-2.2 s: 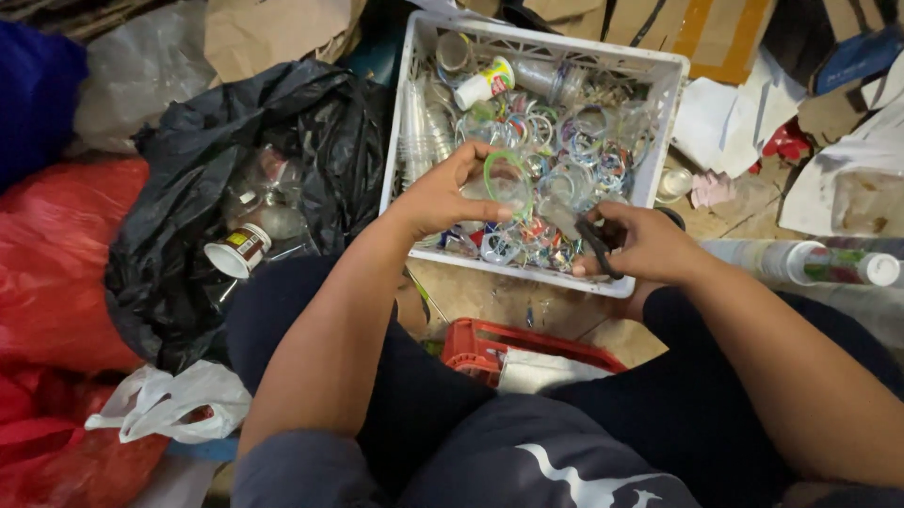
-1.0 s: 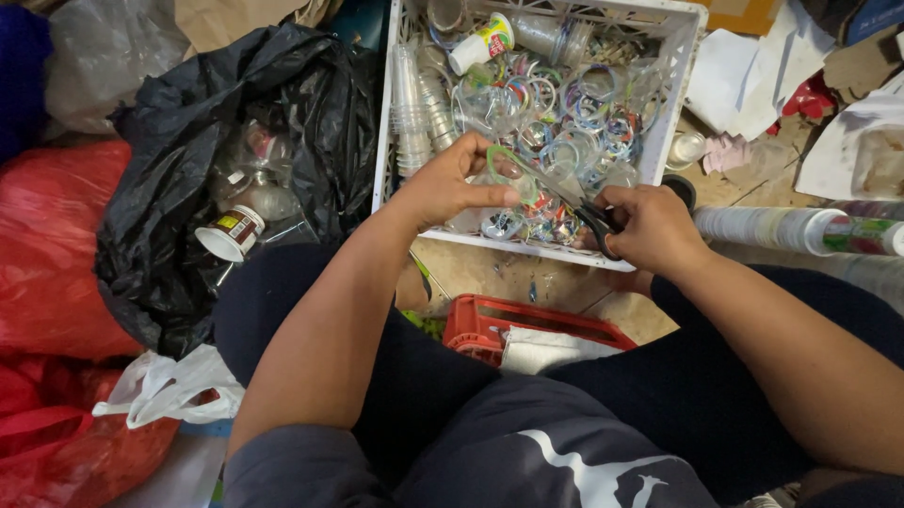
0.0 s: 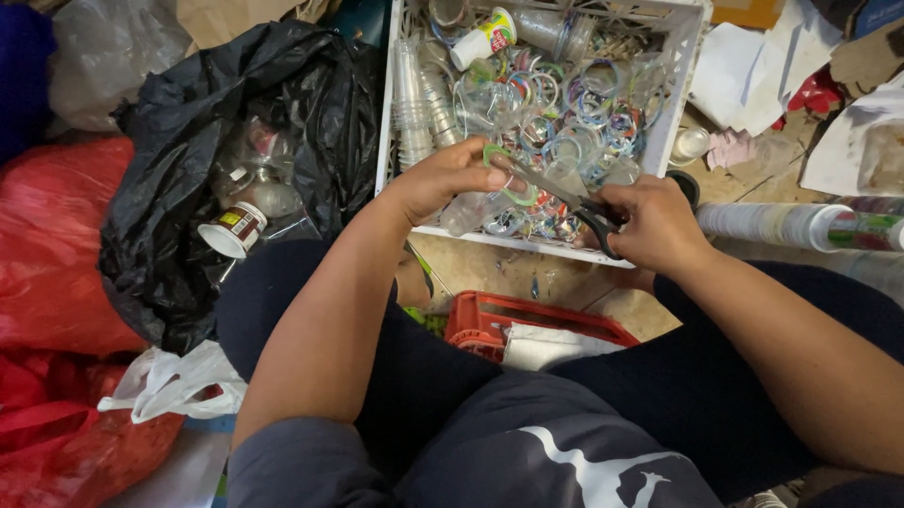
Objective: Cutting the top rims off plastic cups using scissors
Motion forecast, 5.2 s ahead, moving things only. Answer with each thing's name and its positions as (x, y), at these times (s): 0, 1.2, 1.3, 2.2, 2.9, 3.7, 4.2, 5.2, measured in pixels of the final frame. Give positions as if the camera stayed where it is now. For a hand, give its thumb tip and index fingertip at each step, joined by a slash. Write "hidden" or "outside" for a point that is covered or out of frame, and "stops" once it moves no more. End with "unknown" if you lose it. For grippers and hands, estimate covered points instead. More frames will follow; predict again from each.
black-handled scissors: (582, 206) (590, 205) (590, 205) (586, 211) (595, 178) (576, 184) (574, 184) (563, 180)
clear plastic cup: (483, 198) (489, 204) (488, 204) (505, 224) (529, 217) (541, 217) (545, 224) (542, 215)
green plastic cup rim: (510, 175) (512, 180) (511, 180) (535, 203) (548, 214) (553, 217) (556, 220) hidden
left hand: (502, 180)/(507, 163) (484, 167)/(515, 181) (484, 165)/(515, 181) (512, 184)/(537, 205) (544, 249)/(538, 181) (569, 247)/(558, 181) (566, 259)/(550, 194) (547, 244)/(547, 175)
right hand: (608, 239)/(601, 215) (608, 231)/(601, 212) (615, 230)/(605, 210) (599, 228)/(598, 217) (574, 219)/(571, 216) (563, 226)/(557, 218) (563, 231)/(562, 223) (555, 221)/(556, 222)

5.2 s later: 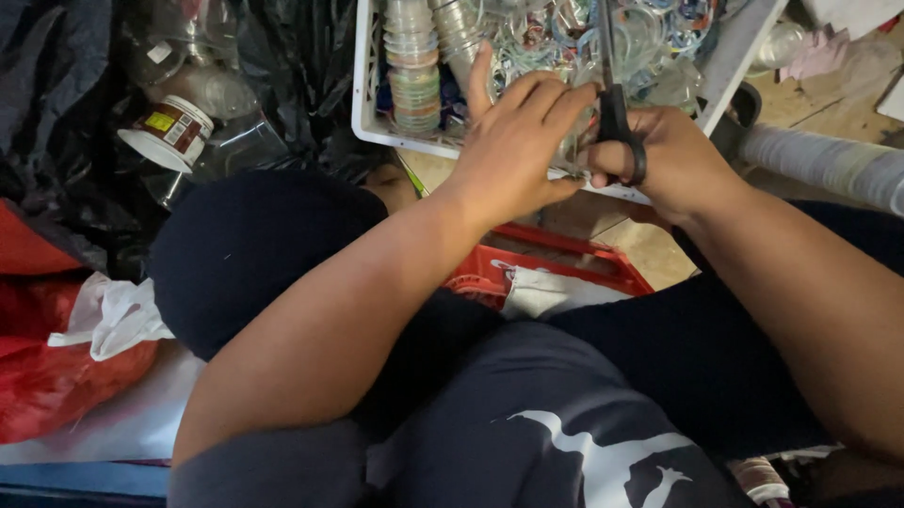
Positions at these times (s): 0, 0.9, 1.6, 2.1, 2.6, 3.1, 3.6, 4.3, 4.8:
black-handled scissors: (612, 99) (604, 102) (613, 93) (621, 97) (606, 101) (617, 100) (655, 86) (672, 70) (659, 61)
clear plastic cup: (572, 144) (565, 143) (564, 139) (576, 160) (573, 153) (560, 131) (565, 120) (570, 118) (579, 113)
left hand: (569, 181)/(589, 88) (580, 197)/(549, 125) (593, 184)/(554, 134) (612, 201)/(570, 130) (598, 199)/(568, 135) (583, 168)/(546, 128) (590, 165)/(553, 88) (595, 166)/(564, 94) (590, 163)/(554, 89)
right hand: (592, 157)/(590, 156) (574, 159)/(591, 142) (592, 146)/(599, 134) (595, 148)/(604, 132) (586, 167)/(594, 147) (607, 167)/(605, 141) (620, 149)/(625, 131) (630, 137)/(631, 117) (624, 128)/(616, 113)

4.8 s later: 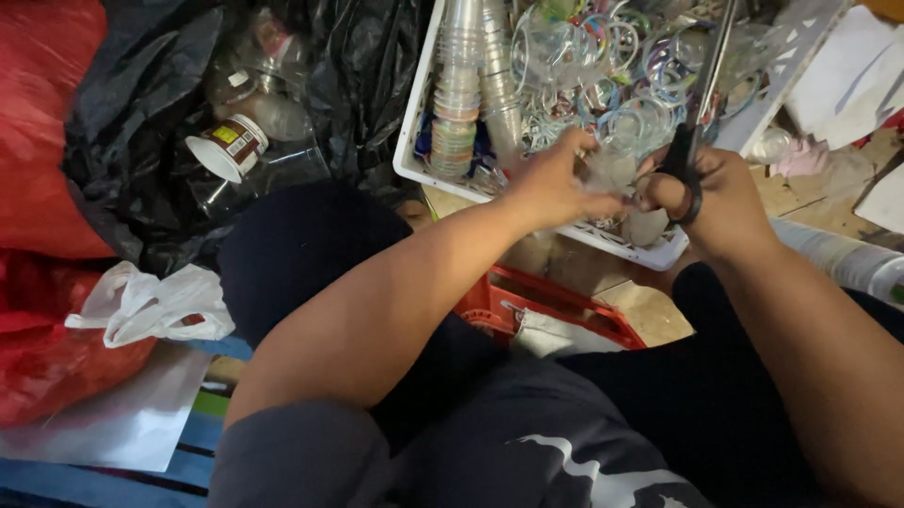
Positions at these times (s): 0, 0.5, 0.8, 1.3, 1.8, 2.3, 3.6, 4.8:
black-handled scissors: (688, 135) (672, 141) (649, 145) (657, 145) (646, 149) (647, 152) (655, 155) (733, 102)
clear plastic cup: (612, 169) (620, 145) (616, 168) (624, 156) (616, 165) (612, 167) (606, 162) (617, 138)
left hand: (618, 214)/(590, 147) (596, 178)/(615, 109) (613, 153)/(638, 133) (596, 189)/(626, 121) (589, 191)/(626, 128) (605, 213)/(624, 131) (614, 201)/(590, 147) (623, 201)/(627, 97)
right hand: (653, 187)/(645, 174) (640, 158)/(645, 184) (611, 184)/(623, 191) (620, 191)/(623, 189) (616, 200)/(617, 197) (617, 199)/(620, 201) (623, 202)/(625, 198) (675, 142)/(685, 132)

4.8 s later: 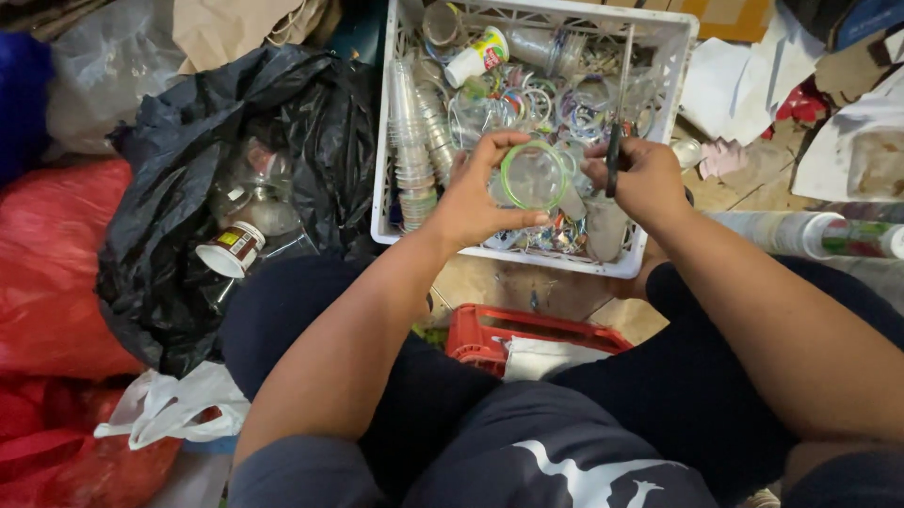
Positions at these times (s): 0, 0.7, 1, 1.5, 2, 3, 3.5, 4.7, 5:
black-handled scissors: (616, 130) (610, 135) (602, 143) (622, 135) (620, 143) (631, 108) outside (791, 449) (763, 461)
clear plastic cup: (533, 176) (549, 181) (543, 185) (542, 174) (562, 166) (563, 85) outside (746, 427) (737, 438)
green plastic cup rim: (534, 176) (549, 179) (540, 185) (533, 172) (519, 158) hidden hidden hidden hidden
left hand: (545, 221)/(524, 145) (551, 207)/(532, 142) (521, 180)/(518, 166) (508, 163)/(508, 155) (501, 151)/(498, 141) (453, 103)/(454, 97) (493, 104)/(498, 98) (545, 146)/(544, 142) (625, 208)/(638, 194)
right hand: (584, 170)/(592, 161) (583, 176)/(589, 172) (577, 184)/(583, 180) (584, 158)/(588, 157) (587, 158)/(589, 177) (605, 109)/(601, 122) outside (760, 454)/(789, 450) (740, 467)/(760, 469)

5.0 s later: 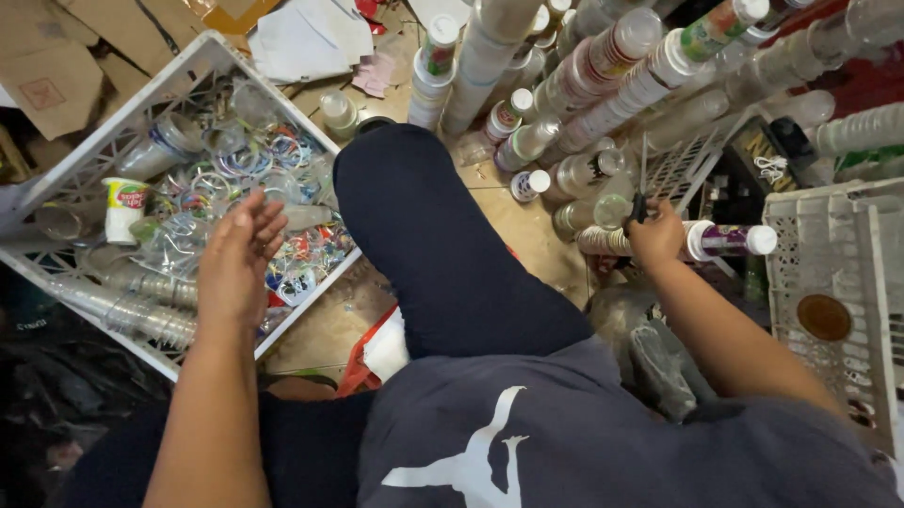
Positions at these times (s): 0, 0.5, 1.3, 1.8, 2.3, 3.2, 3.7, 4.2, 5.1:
black-handled scissors: (640, 200) (637, 220) hidden hidden hidden (239, 181) (211, 166) (206, 164) (177, 183)
clear plastic cup: (612, 206) (618, 205) (588, 186) hidden hidden hidden hidden hidden hidden
cloudy plastic cup with pale rim: (305, 216) (305, 216) (305, 216) (305, 216) (305, 216) (305, 216) (305, 216) (316, 230) (153, 271)
left hand: (242, 215)/(256, 191) (306, 226)/(296, 198) (612, 297)/(581, 279) (448, 271)/(470, 236) (253, 380)/(308, 294) (254, 327)/(242, 322) (285, 281)/(270, 282) (320, 241)/(314, 240) (206, 280)/(184, 279)
right hand: (633, 222)/(645, 207) (628, 222)/(641, 219) (602, 198)/(610, 200) (616, 186)/(619, 178) (515, 71)/(478, 16) (251, 219)/(263, 191) (222, 206)/(234, 186) (222, 207)/(227, 187) (205, 233)/(201, 212)

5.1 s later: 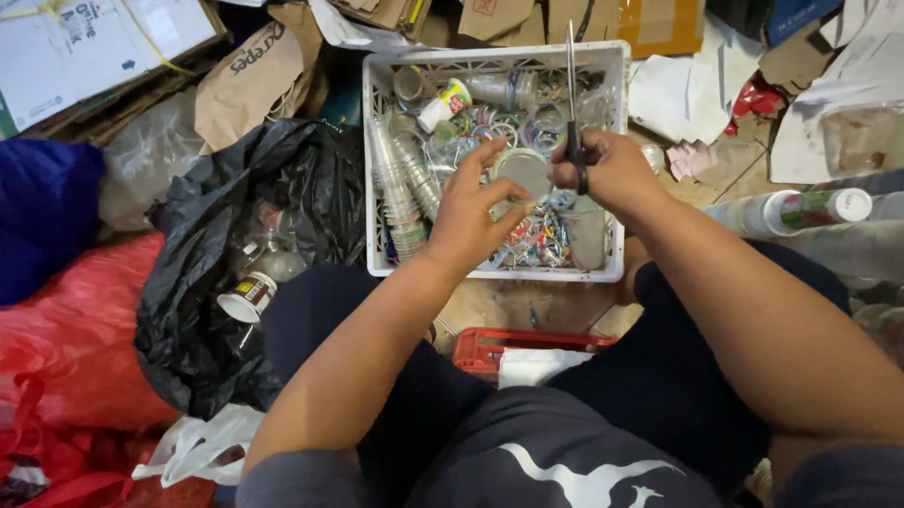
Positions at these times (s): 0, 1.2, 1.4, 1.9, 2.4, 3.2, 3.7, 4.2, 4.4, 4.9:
black-handled scissors: (573, 130) (542, 171) (530, 183) (523, 186) (546, 171) (526, 206) (530, 200) (539, 196) stops
cloudy plastic cup with pale rim: (520, 178) (491, 196) (496, 202) (501, 210) (480, 182) (455, 159) (463, 169) stops
left hand: (529, 210)/(525, 199) (522, 228)/(491, 167) (522, 235)/(498, 180) (524, 239)/(501, 197) (505, 215)/(482, 160) (501, 200)/(438, 136) (510, 202)/(446, 150) (494, 207)/(450, 140) (495, 207)/(455, 140) (492, 215)/(462, 140)
right hand: (551, 177)/(557, 159) (527, 208)/(532, 193) (522, 222)/(527, 211) (516, 223)/(540, 218) (526, 207)/(538, 193) (516, 248)/(522, 231) (518, 238)/(530, 228) (534, 241)/(549, 226) stops

